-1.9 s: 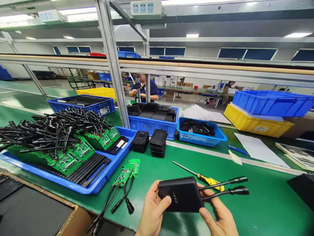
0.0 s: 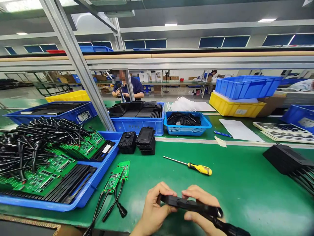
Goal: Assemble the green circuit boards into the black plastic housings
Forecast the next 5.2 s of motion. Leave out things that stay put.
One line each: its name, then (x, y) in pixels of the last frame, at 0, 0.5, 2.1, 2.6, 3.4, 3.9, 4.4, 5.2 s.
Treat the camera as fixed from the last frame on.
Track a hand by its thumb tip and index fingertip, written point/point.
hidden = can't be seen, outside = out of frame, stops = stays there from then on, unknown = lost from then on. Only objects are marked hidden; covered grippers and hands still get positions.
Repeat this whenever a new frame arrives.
green circuit board with cables: (112, 182) (112, 182) (110, 181) (134, 183) (175, 187) (173, 196) stops
black plastic housing base: (183, 205) (175, 198) hidden hidden (259, 161) stops
black plastic housing cover: (183, 200) (175, 193) hidden hidden (259, 159) stops
black plastic housing base: hidden hidden hidden (125, 140) (165, 201) (176, 206) stops
left hand: (179, 210)/(172, 198) (181, 202)/(188, 208) (108, 187)/(108, 180) (136, 158)/(137, 151) (185, 225)/(187, 214) (172, 206)/(178, 188) (174, 219)/(178, 193) (177, 219)/(178, 195)
right hand: (186, 216)/(182, 196) (197, 207)/(186, 191) unknown

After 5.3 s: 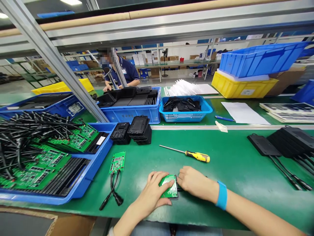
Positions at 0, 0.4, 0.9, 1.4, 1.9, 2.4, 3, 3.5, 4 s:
yellow-handled screwdriver: (186, 153) (186, 153) (186, 153) (186, 153) (186, 153) (183, 145) (159, 177) (177, 181) (192, 196)
green circuit board with cables: (169, 186) (168, 187) (170, 186) (168, 187) (168, 188) (164, 188) (156, 190) (157, 187) (164, 191)
black plastic housing base: (171, 196) (172, 196) (173, 196) (171, 194) (171, 193) (163, 191) (153, 195) (151, 191) (163, 195)
left hand: (172, 205)/(174, 183) (172, 202)/(175, 183) (172, 198)/(174, 184) (172, 213)/(174, 188) (174, 209)/(174, 189) (174, 198)/(174, 188) (190, 235)/(175, 187) outside/(175, 185) (167, 221)/(170, 181)
right hand: (178, 182)/(182, 185) (183, 183)/(179, 181) (195, 180)/(185, 174) (186, 188)/(181, 190) (185, 176)/(181, 179) (180, 152)/(184, 152) (146, 177)/(150, 180) (160, 186)/(159, 187) (171, 194)/(171, 199)

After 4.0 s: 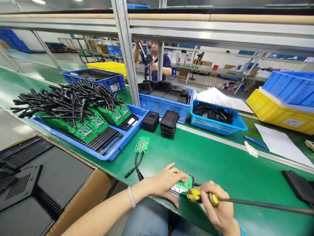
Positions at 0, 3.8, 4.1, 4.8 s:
yellow-handled screwdriver: (223, 200) (210, 160) stops
black plastic housing base: (184, 187) (190, 176) (185, 164) (199, 187)
black plastic housing cover: hidden (176, 174) (184, 177) (199, 184)
left hand: (181, 212)/(190, 178) (190, 189)/(189, 170) (179, 170)/(176, 159) (195, 182)/(195, 179)

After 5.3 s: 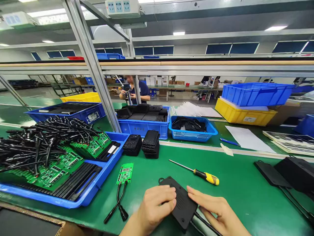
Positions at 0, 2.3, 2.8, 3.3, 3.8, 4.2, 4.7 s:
green circuit board with cables: (125, 173) hidden (175, 197) (175, 209) stops
black plastic housing base: (179, 205) hidden (273, 173) stops
black plastic housing cover: (179, 200) hidden (273, 171) stops
black plastic housing base: (132, 142) (129, 158) (176, 216) (179, 214) stops
left hand: (174, 201)/(177, 205) (136, 169)/(143, 165) (179, 214)/(180, 190) (176, 225)/(181, 199) (177, 233)/(181, 200) (178, 231)/(180, 200) (178, 229)/(180, 201)

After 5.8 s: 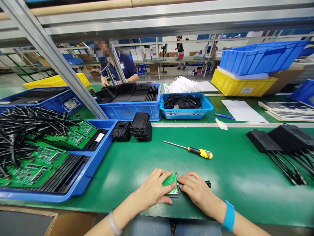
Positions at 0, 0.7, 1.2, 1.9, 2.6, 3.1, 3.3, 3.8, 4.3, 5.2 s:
yellow-handled screwdriver: (189, 149) (189, 149) (193, 162) (183, 163) (179, 165) (162, 197) (197, 180) (202, 184) (187, 150) (183, 153)
green circuit board with cables: (170, 184) (170, 185) (167, 184) (167, 184) (168, 184) (168, 179) (168, 182) (169, 185) (165, 183) (179, 170)
black plastic housing base: (173, 193) (174, 190) (167, 186) (167, 186) (168, 186) (169, 181) (169, 184) (170, 186) (166, 185) (178, 172)
black plastic housing cover: hidden (140, 122) (140, 122) (140, 122) (140, 122) (140, 122) (140, 122) (140, 122) (141, 120) (136, 154)
left hand: (173, 205)/(175, 185) (177, 203)/(176, 186) (186, 220)/(176, 186) (177, 199)/(176, 187) (177, 198)/(177, 188) (179, 194)/(183, 181) (182, 227)/(177, 184) (167, 205)/(172, 180) (148, 130)/(141, 119) (131, 152)/(137, 148)
right hand: (182, 188)/(178, 189) (192, 159)/(188, 157) (171, 165)/(174, 165) (159, 167)/(160, 169) (159, 171)/(161, 173) (148, 206)/(150, 210) (172, 186)/(172, 189) (180, 183)/(180, 184) (184, 158)/(182, 152) (184, 171)/(173, 173)

